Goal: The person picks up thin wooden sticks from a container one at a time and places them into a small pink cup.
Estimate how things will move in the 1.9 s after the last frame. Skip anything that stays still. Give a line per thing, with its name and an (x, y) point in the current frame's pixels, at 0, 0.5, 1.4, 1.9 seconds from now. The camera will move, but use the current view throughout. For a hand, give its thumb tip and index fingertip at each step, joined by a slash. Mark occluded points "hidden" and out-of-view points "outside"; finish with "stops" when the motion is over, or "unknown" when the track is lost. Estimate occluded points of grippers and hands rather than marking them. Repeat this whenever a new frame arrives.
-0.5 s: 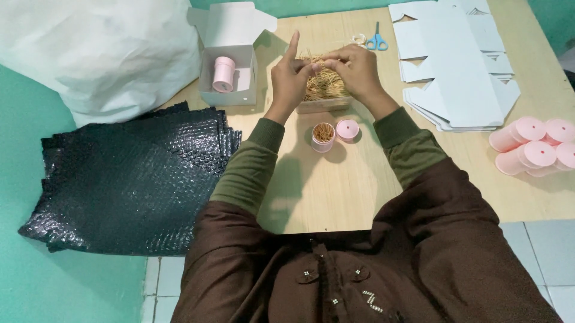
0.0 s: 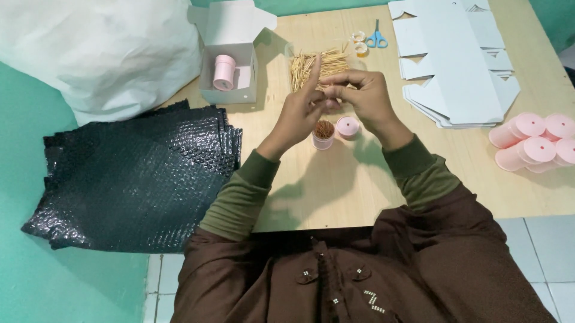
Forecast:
thin wooden stick: (323, 89) (323, 129) hidden hidden
left hand: (324, 104)/(319, 56) (325, 138)/(323, 106) (318, 85)/(322, 81) (321, 80)/(322, 80)
right hand: (326, 89)/(323, 80) (323, 123)/(324, 118) (326, 82)/(327, 80) (331, 80)/(335, 83)

